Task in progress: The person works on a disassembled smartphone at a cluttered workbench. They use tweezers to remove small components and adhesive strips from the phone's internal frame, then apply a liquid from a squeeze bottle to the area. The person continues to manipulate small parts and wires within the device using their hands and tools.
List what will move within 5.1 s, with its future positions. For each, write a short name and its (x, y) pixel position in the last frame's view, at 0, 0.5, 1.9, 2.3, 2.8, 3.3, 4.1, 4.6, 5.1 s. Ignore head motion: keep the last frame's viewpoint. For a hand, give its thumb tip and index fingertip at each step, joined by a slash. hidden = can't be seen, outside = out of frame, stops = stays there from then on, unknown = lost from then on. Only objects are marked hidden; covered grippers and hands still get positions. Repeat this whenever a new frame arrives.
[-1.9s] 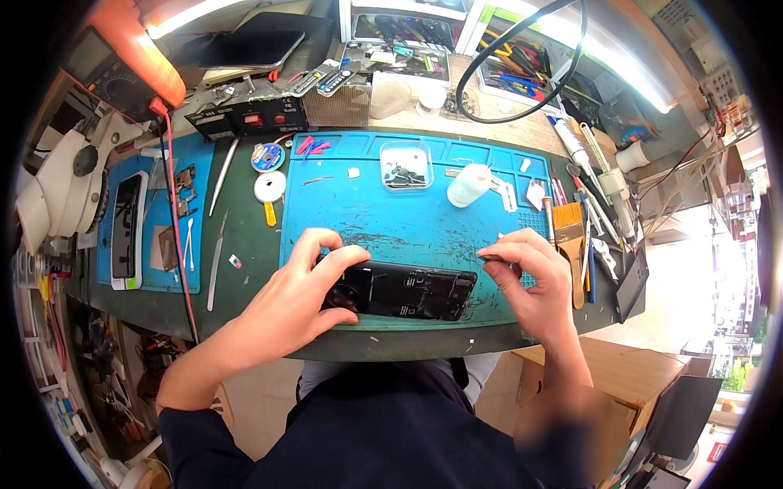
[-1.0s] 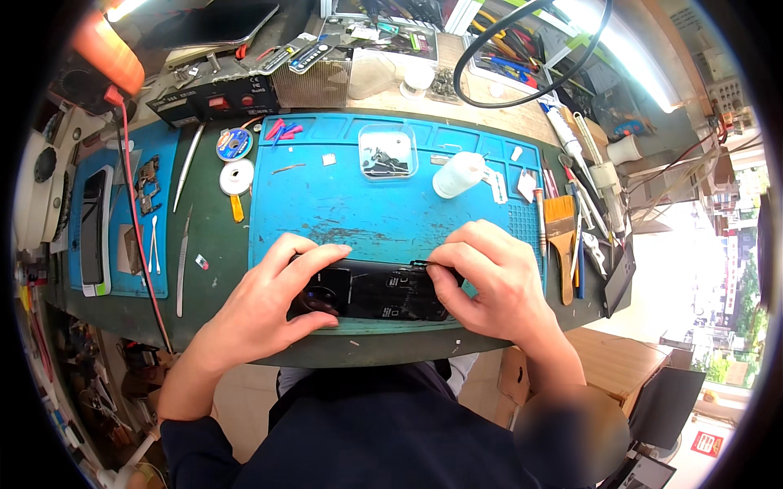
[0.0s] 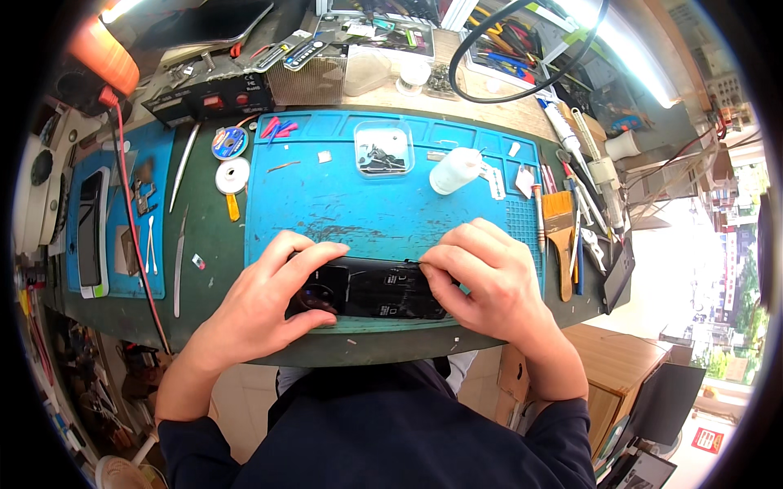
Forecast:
black disassembled smartphone: (371, 289) (376, 286) (390, 282) stops
double-edge razor blade: (417, 263) (419, 248) (475, 213) (475, 212) (476, 212) (476, 209) (469, 255) (472, 252) (477, 255)
left hand: (327, 324)/(341, 251) (322, 315)/(344, 240) (386, 250)/(384, 241) (385, 242)/(380, 238) (381, 237)/(379, 235) (363, 130)/(357, 125) (416, 330)/(432, 312) (408, 316)/(421, 308) (414, 314)/(425, 307)
right hand: (430, 266)/(436, 265) (424, 256)/(424, 249) (473, 219)/(470, 214) (477, 220)/(472, 217) (476, 220)/(471, 217) (476, 215)/(470, 215) (469, 261)/(471, 244) (472, 258)/(474, 243) (445, 204)/(486, 154)

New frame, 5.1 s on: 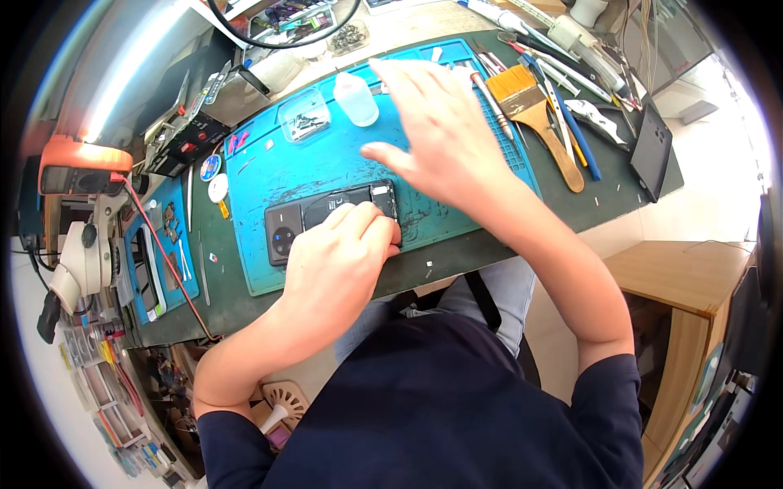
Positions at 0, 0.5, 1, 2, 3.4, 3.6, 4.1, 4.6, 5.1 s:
translucent squeeze bottle: (356, 100) (455, 204) (438, 214) (380, 121) stops
single-edge scraper blade: (436, 140) (436, 140) (436, 140) hidden (418, 230) stops
right hand: (370, 135)/(374, 72) (485, 205)/(449, 177) (465, 226)/(435, 206) (381, 139)/(389, 98) (431, 229)/(431, 220) (428, 228)/(428, 219) stops

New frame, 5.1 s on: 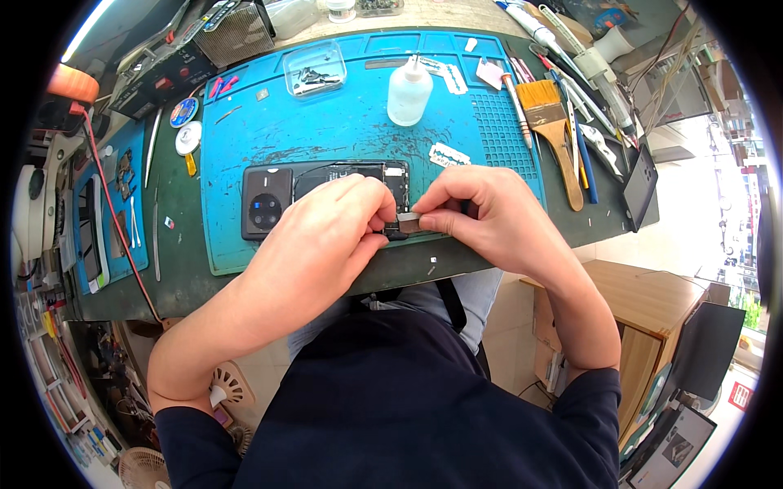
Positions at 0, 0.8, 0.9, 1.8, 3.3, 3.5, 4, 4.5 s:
single-edge scraper blade: (412, 221) (417, 234) (417, 236) (432, 219) (406, 224) stops
left hand: (378, 241)/(379, 220) (391, 247)/(392, 228) (394, 247)/(394, 230) (378, 239)/(378, 233) (304, 67)/(297, 64) (335, 163)/(331, 151) (375, 244)/(370, 231) (375, 241)/(372, 233)
right hand: (426, 220)/(426, 212) (430, 237)/(429, 226) (431, 239)/(430, 227) (441, 223)/(446, 214) (415, 228)/(418, 218) (415, 230)/(421, 222) (415, 231)/(422, 223) (415, 233)/(416, 223)

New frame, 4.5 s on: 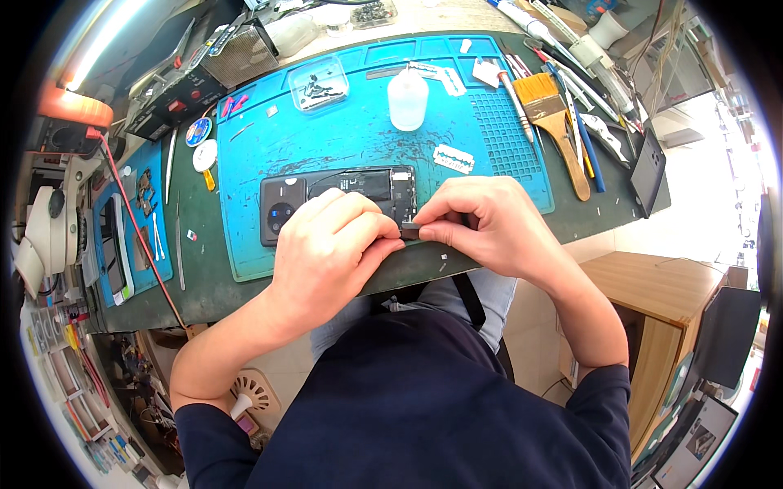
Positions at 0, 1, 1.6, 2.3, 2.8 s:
translucent squeeze bottle: (407, 100) (407, 100) (407, 100) (407, 100) (435, 132)
single-edge scraper blade: (414, 230) (431, 230) (430, 228) (479, 170) (473, 160)
left hand: (388, 243)/(384, 235) (382, 242)/(388, 233) (313, 99)/(306, 96) (293, 116)/(282, 114) (302, 233)/(277, 170)
right hand: (426, 233)/(426, 223) (442, 232)/(443, 223) (440, 233)/(440, 224) (481, 172)/(488, 158) (431, 155)/(409, 97)

